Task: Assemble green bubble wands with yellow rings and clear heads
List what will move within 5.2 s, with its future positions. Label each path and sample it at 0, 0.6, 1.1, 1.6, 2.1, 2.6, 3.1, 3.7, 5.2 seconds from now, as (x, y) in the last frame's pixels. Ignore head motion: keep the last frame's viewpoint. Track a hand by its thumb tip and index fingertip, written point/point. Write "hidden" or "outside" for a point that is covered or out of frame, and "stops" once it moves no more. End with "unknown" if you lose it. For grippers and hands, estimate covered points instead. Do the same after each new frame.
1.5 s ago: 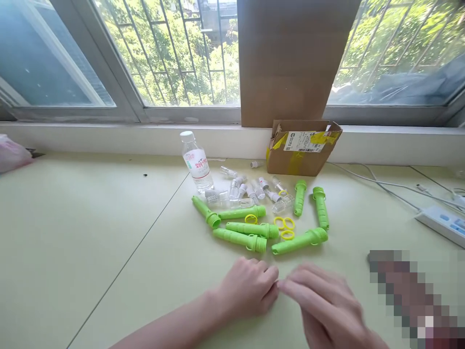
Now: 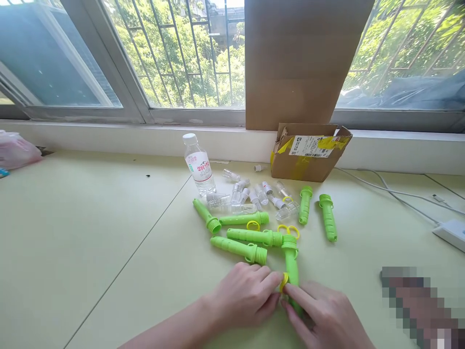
green plastic wand handle: (292, 271) (301, 248) (306, 264) (296, 267) (291, 268) (294, 272) (291, 270) (282, 236) (286, 250)
yellow plastic ring: (284, 281) (264, 255) (270, 255) (265, 249) (268, 256) (270, 259) (273, 256) (270, 229) (278, 241)
green plastic wand handle: (239, 249) (234, 250) (237, 242) (237, 242) (237, 242) (237, 242) (237, 242) (239, 233) (245, 238)
green plastic wand handle: (255, 237) (244, 234) (246, 231) (246, 231) (246, 231) (246, 231) (246, 231) (247, 219) (254, 225)
left hand: (276, 295)/(281, 284) (262, 270)/(265, 275) (269, 265)/(272, 270) (265, 261)/(271, 258) (266, 267)/(271, 252) (270, 273)/(275, 256) (274, 269)/(279, 254) (275, 240)/(276, 231) (279, 251)/(276, 251)
right hand: (292, 299)/(291, 303) (309, 280)/(327, 258) (300, 270)/(302, 277) (300, 274)/(290, 264) (303, 273)/(290, 264) (294, 276)/(290, 260) (296, 274)/(286, 248) (293, 246)/(274, 223) (299, 258)/(280, 234)

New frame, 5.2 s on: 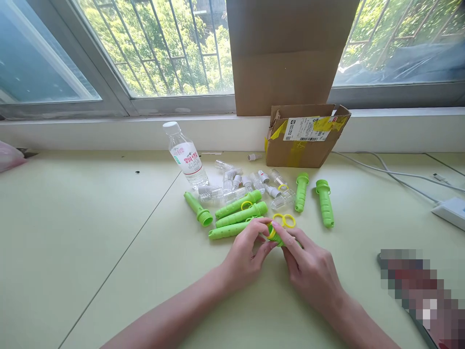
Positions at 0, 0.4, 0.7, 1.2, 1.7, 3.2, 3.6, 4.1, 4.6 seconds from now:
green plastic wand handle: (280, 240) (282, 242) (284, 245) (282, 246) (282, 250) (291, 280) stops
left hand: (272, 242)/(269, 242) (272, 244)/(269, 243) (274, 245)/(269, 242) (273, 250)/(273, 245) (274, 251)/(273, 247) (284, 251)/(264, 241) (283, 253)/(264, 245) (283, 249)/(267, 241) (281, 247)/(268, 240)
right hand: (294, 248)/(274, 225) (294, 248)/(276, 225) (290, 249)/(277, 224) (289, 253)/(274, 229) (287, 255)/(271, 231) (276, 248)/(270, 226) (267, 263)/(270, 226) (270, 254)/(273, 225) (276, 246)/(272, 226)

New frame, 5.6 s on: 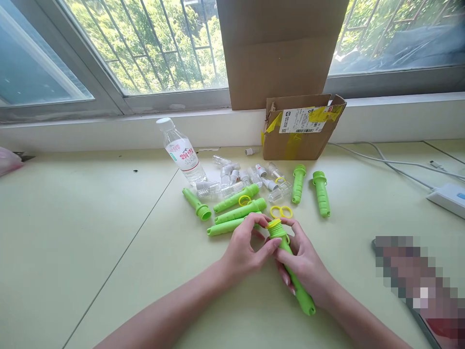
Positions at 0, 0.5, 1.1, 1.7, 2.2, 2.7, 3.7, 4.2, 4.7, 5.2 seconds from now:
yellow plastic ring: (274, 223) (271, 224) (270, 224) (271, 226) (273, 224) (266, 225) stops
left hand: (278, 241)/(269, 231) (276, 240)/(266, 232) (277, 239)/(264, 233) (279, 242)/(265, 236) (274, 249)/(270, 231) (270, 239)/(262, 233) (274, 238)/(256, 233) stops
right hand: (270, 244)/(276, 222) (271, 244)/(271, 223) (273, 242)/(270, 223) (275, 243)/(266, 225) (275, 251)/(268, 225) (273, 240)/(268, 227) (272, 241)/(264, 225) (275, 238)/(263, 225) (275, 238)/(263, 225) (274, 240)/(262, 231)

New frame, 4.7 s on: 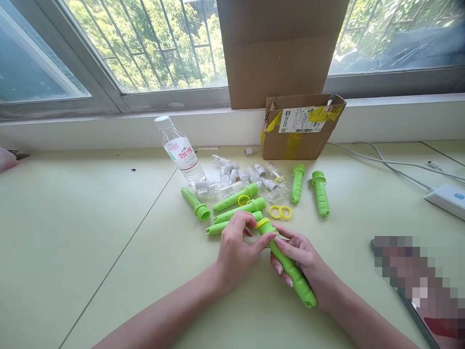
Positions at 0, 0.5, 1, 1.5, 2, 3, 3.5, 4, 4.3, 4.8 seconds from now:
green plastic wand handle: (288, 265) (289, 267) (288, 268) (283, 264) (274, 262) (277, 240) (270, 239) stops
yellow plastic ring: (262, 224) (264, 224) (264, 226) (268, 222) (274, 218) (289, 214) (286, 216) stops
left hand: (272, 233)/(256, 231) (274, 233)/(257, 233) (274, 234)/(257, 239) (274, 236)/(262, 230) (272, 233)/(270, 219) (282, 249)/(282, 234) (279, 248)/(275, 228) (280, 245)/(281, 233) (280, 244)/(279, 233) (273, 241)/(276, 233)
right hand: (274, 238)/(263, 225) (274, 240)/(261, 231) (269, 249)/(260, 239) (276, 239)/(267, 221) (275, 240)/(279, 215) (279, 233)/(299, 221) (279, 234)/(293, 224) (280, 234)/(292, 227) stops

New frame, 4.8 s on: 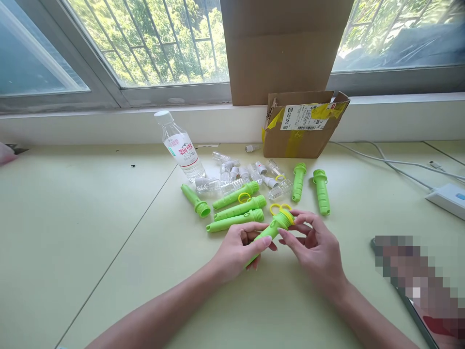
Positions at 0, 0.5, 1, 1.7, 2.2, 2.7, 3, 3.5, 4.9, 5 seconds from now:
left hand: (273, 239)/(276, 231) (276, 239)/(276, 230) (272, 236)/(269, 232) (267, 229)/(266, 240) (268, 227)/(266, 246) (274, 237)/(261, 239) (271, 233)/(265, 242) (271, 232)/(268, 253) (273, 232)/(270, 235) (272, 230)/(270, 234)

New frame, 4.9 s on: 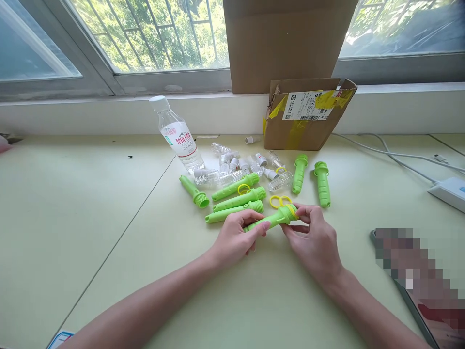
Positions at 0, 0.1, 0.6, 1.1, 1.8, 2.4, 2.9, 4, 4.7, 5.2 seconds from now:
left hand: (272, 223)/(268, 226) (271, 221)/(268, 225) (272, 228)/(264, 222) (269, 223)/(266, 222) (275, 233)/(265, 225) (272, 228)/(269, 228) (271, 225)/(269, 235) (263, 220)/(261, 218) (261, 215)/(254, 220) (259, 212)/(253, 221)

